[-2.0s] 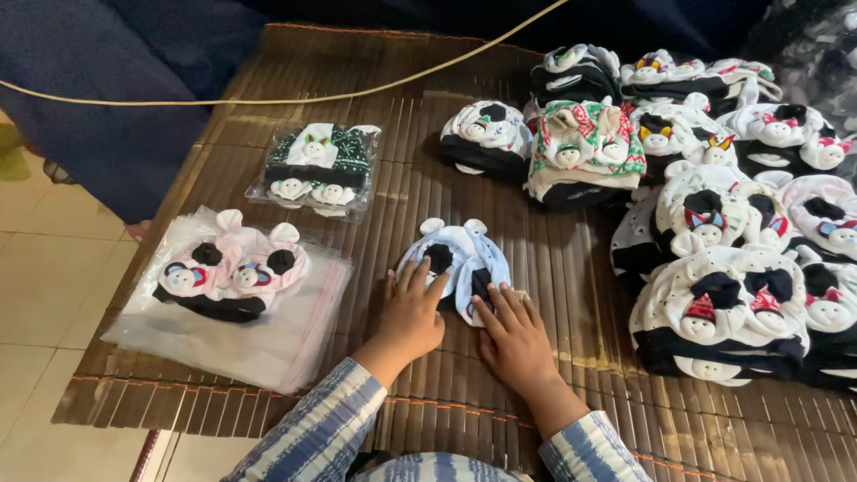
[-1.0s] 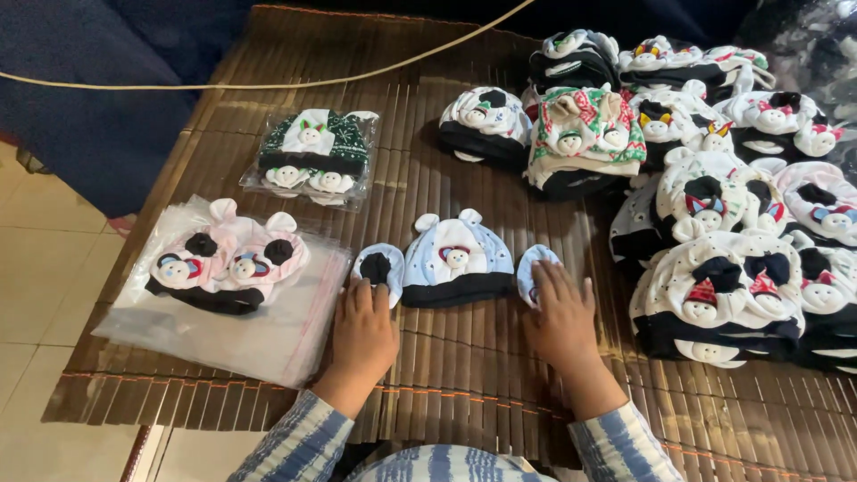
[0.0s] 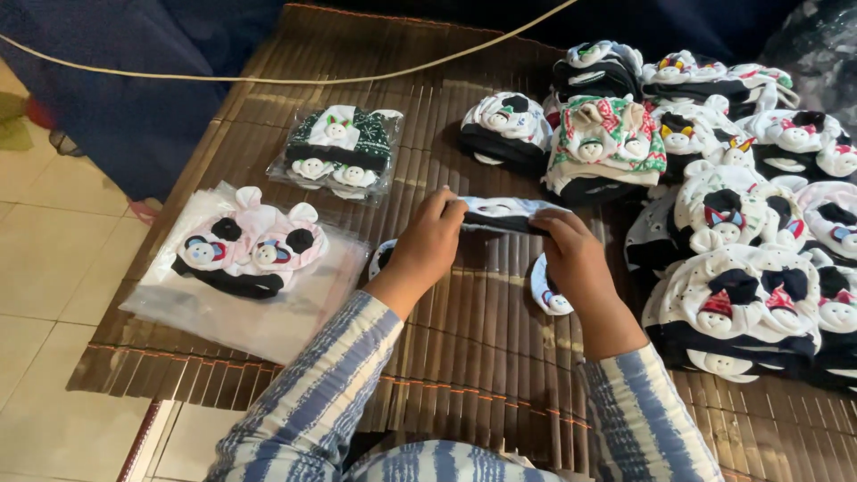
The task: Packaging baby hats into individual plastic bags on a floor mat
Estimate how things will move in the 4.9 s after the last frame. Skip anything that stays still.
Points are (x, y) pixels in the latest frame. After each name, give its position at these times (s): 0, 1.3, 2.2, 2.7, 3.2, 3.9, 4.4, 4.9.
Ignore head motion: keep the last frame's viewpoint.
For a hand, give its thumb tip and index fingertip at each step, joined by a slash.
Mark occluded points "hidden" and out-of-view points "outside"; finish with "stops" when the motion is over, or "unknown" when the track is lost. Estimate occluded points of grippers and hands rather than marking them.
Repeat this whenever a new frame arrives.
light blue baby hat with ears: (506, 213) (498, 256) (498, 251) (500, 258) stops
light blue baby bootie: (550, 287) (575, 278) (524, 286) (520, 295) (530, 304) stops
light blue baby bootie: (383, 260) (383, 260) (383, 260) (383, 260) (383, 260) (390, 266) (580, 259) (556, 276)
left hand: (459, 215)/(463, 210) (484, 257)/(481, 255) (485, 269)/(490, 268) (468, 274)/(475, 266) (424, 301)/(438, 268) (483, 289)/(482, 276) (467, 288)/(474, 267) (470, 279)/(466, 271)
right hand: (544, 234)/(530, 222) (594, 280)/(596, 254) (510, 304)/(506, 280) (512, 307)/(519, 297) (412, 314)/(412, 283) (405, 289)/(390, 266) (591, 278)/(590, 253) (560, 313)/(557, 277)

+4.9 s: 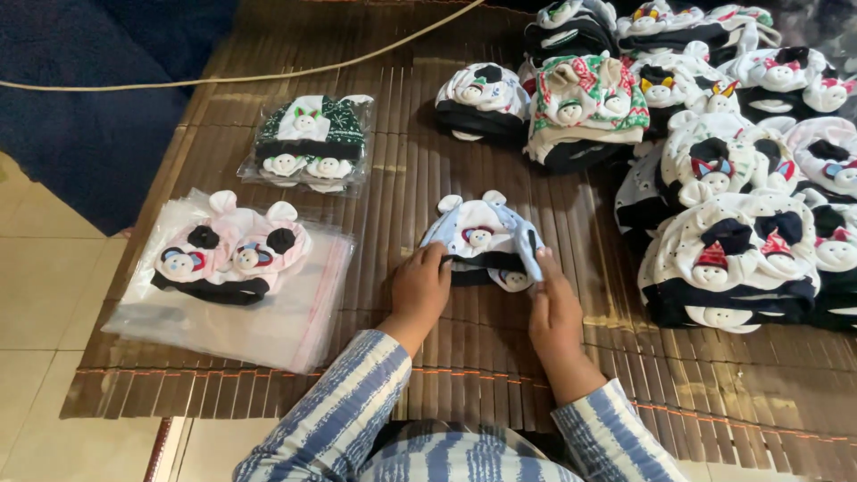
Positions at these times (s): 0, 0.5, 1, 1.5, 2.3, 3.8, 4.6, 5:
light blue baby hat with ears: (479, 238) (483, 238) (482, 234) (481, 237) (477, 239) (471, 241) (457, 250) (472, 250)
light blue baby bootie: (510, 278) (510, 278) (510, 278) (510, 278) (510, 278) hidden (486, 297) (496, 295)
light blue baby bootie: (530, 250) (469, 269) (466, 267) (463, 272) (460, 286) hidden (439, 291) (439, 290)
left hand: (449, 263)/(444, 256) (447, 253)/(443, 247) (441, 253)/(442, 243) (438, 254)/(439, 249) (438, 282)/(445, 262) (470, 266)/(455, 221) (399, 293)/(402, 252) (273, 314)/(278, 292)
right hand: (542, 287)/(533, 251) (466, 304)/(450, 272) (441, 295)/(442, 271) (427, 305)/(442, 271) (524, 292)/(513, 280) (477, 261)/(480, 223) (476, 266)/(481, 232) (394, 298)/(391, 260)

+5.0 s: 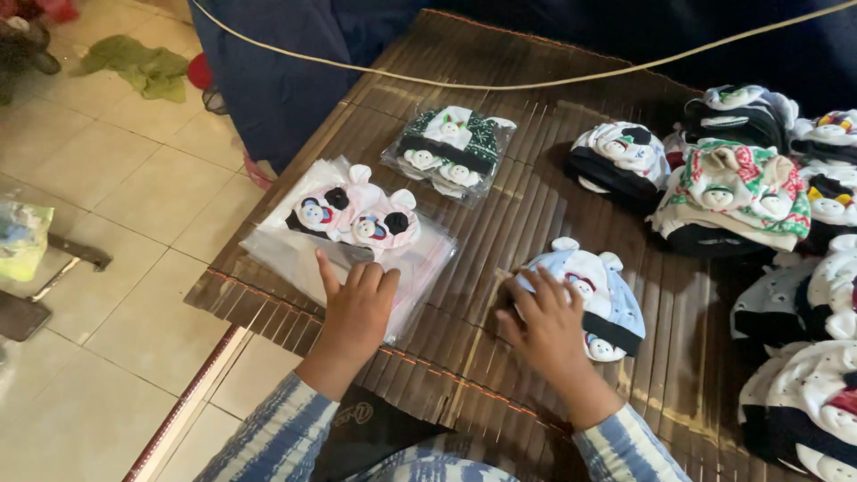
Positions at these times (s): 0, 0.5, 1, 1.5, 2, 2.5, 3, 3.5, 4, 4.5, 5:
light blue baby hat with ears: (583, 295) (583, 295) (583, 295) (583, 295) (583, 295) (582, 290) (629, 316) (641, 322) (640, 320) (637, 319) (635, 302)
light blue baby bootie: (603, 347) (603, 347) (603, 347) (602, 347) (602, 346) (602, 346) (660, 369) (678, 374) hidden hidden hidden
light blue baby bootie: (536, 318) (541, 317) (541, 317) (541, 317) (541, 317) (538, 319) (586, 354) (607, 363) (615, 365) (618, 366) hidden
clear plastic bag: hidden hidden (391, 284) (508, 289) (500, 294) (508, 283) (502, 294) (503, 297) (510, 294) stops
left hand: (391, 284)/(401, 266) (391, 310)/(400, 286) (372, 273)/(388, 255) (354, 281)/(371, 262) (474, 307)/(474, 274) (486, 317)/(481, 279) (470, 319)/(508, 292) (552, 321)/(582, 310) (577, 345)/(607, 333) (580, 341)/(610, 335) (619, 334)/(622, 325)
right hand: (496, 310)/(507, 274) (409, 306)/(404, 287) (445, 305)/(438, 297) (577, 329)/(568, 317) (539, 364)/(556, 334) (610, 322)/(644, 334) (669, 339)/(691, 329) (679, 333)/(706, 326) (670, 342)/(705, 325) (669, 343)/(697, 321) (648, 352)/(654, 308)

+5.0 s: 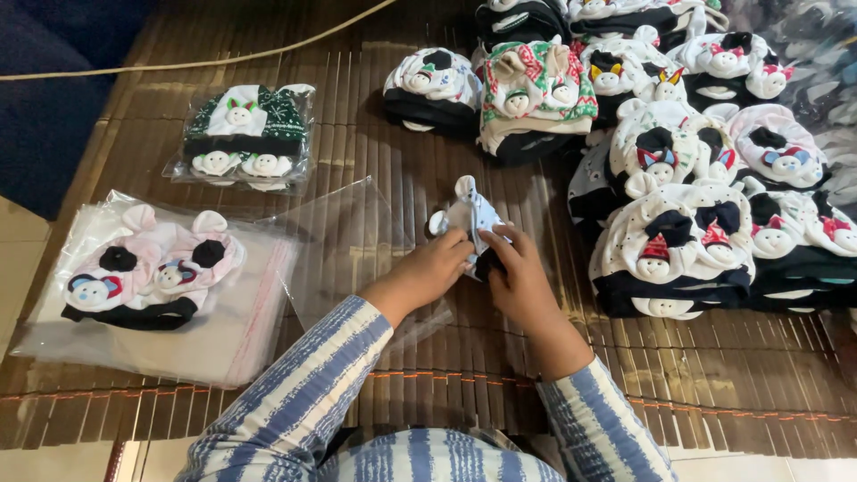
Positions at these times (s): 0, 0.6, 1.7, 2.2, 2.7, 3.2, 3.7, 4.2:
light blue baby hat with ears: (473, 228) (476, 233) (494, 242) (489, 285) (463, 303) (462, 284) (455, 283) (456, 290)
clear plastic bag: (362, 265) (359, 268) (373, 234) (368, 220) (370, 229) (368, 222) (410, 250) (384, 232)
left hand: (467, 264)/(468, 254) (423, 332)/(424, 290) (373, 297)/(383, 287) (403, 274)/(395, 278) (411, 269)/(412, 272) (401, 268)/(400, 269) (419, 266)/(419, 261) (421, 267)/(420, 268)
right hand: (494, 271)/(483, 230) (480, 274)/(491, 235) (506, 267)/(525, 233) (513, 319)/(525, 270) (486, 326)/(488, 282) (476, 314)/(501, 276) (461, 324)/(487, 288) (468, 333)/(486, 291)

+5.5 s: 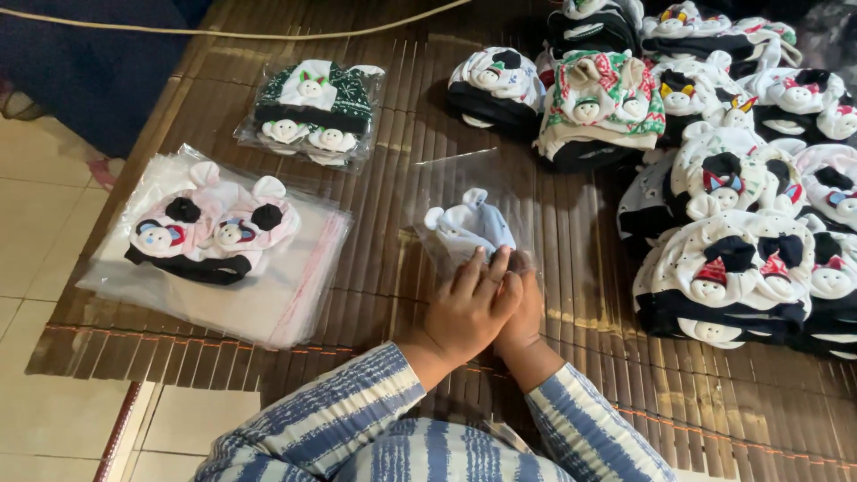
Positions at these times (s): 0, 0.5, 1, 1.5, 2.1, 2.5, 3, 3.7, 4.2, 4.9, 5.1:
light blue baby hat with ears: (471, 234) (464, 231) (474, 236) (464, 217) (451, 211) (447, 207) (442, 201) (440, 203) (452, 208) (462, 216) (462, 216)
light blue baby bootie: hidden hidden hidden hidden hidden hidden hidden (472, 239) (481, 249) (490, 270) (490, 270)
light blue baby bootie: hidden hidden hidden hidden (433, 257) (432, 257) (427, 248) (422, 243) (428, 247) (452, 267) (452, 267)
clear plastic bag: (469, 222) (461, 224) (474, 233) (464, 225) (454, 218) (447, 215) (446, 215) (445, 224) (458, 236) (463, 248) (463, 248)
left hand: (507, 281)/(512, 271) (503, 284)/(504, 268) (484, 296)/(490, 274) (481, 297)/(490, 269) (510, 265)/(510, 243) (516, 287)/(524, 269) (501, 299)/(507, 272) (389, 236)/(368, 219) (394, 239)/(384, 208) (458, 222)/(451, 185) (458, 224)/(451, 186)
right hand: (489, 277)/(505, 251) (478, 273)/(498, 233) (475, 305)/(480, 268) (438, 274)/(445, 234) (445, 257)/(433, 230) (432, 263)/(431, 227) (425, 259)/(432, 218) (526, 233)/(523, 237) (519, 252)/(520, 253) (467, 214)/(472, 182) (465, 220)/(471, 184)

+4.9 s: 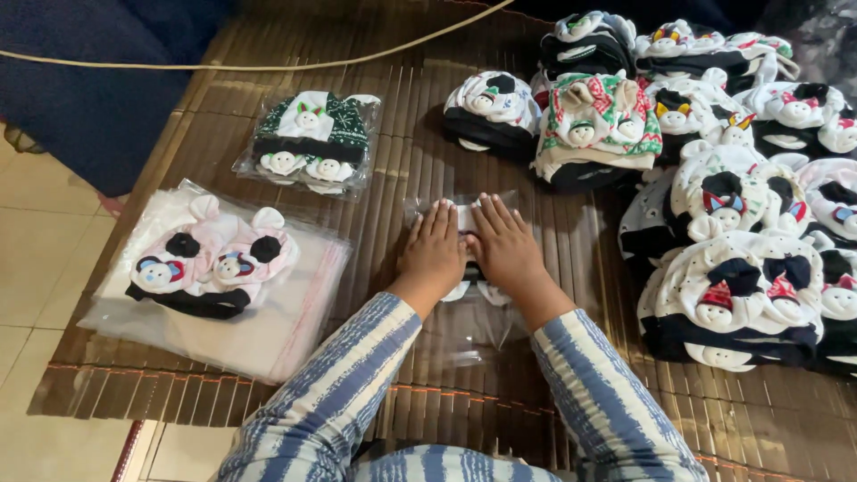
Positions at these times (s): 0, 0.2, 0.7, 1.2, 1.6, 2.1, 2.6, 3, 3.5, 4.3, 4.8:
light blue baby hat with ears: (466, 238) (466, 238) (466, 238) (471, 247) (471, 246) (471, 245) (473, 245) (476, 241) (487, 238) (485, 253) (488, 258)
light blue baby bootie: (494, 293) (494, 293) (494, 293) (501, 293) (501, 295) (501, 292) (501, 292) (508, 284) (519, 280) (507, 303) (508, 309)
light blue baby bootie: (455, 291) (455, 291) (455, 291) (446, 289) (446, 289) (446, 286) (445, 285) (449, 273) (459, 270) (453, 290) (455, 293)
clear plastic bag: (469, 272) (469, 272) (469, 272) (474, 275) (475, 275) (475, 273) (473, 271) (477, 251) (489, 247) (487, 261) (489, 266)
left hand: (460, 244)/(452, 207) (461, 246)/(453, 209) (459, 249)/(449, 209) (421, 245)/(425, 226) (411, 296)/(399, 272) (413, 297)/(404, 290) (411, 296)/(411, 292) (411, 282)/(412, 277) (413, 295)/(420, 273) (409, 319)/(420, 275) (410, 320)/(419, 278)
right hand: (469, 236)/(473, 205) (468, 242)/(473, 206) (463, 243)/(470, 210) (538, 240)/(542, 226) (542, 300)/(541, 302) (536, 303)/(536, 303) (537, 303)/(538, 301) (545, 298)/(545, 295) (554, 304)/(559, 297) (543, 326)/(543, 322) (545, 333)/(545, 326)

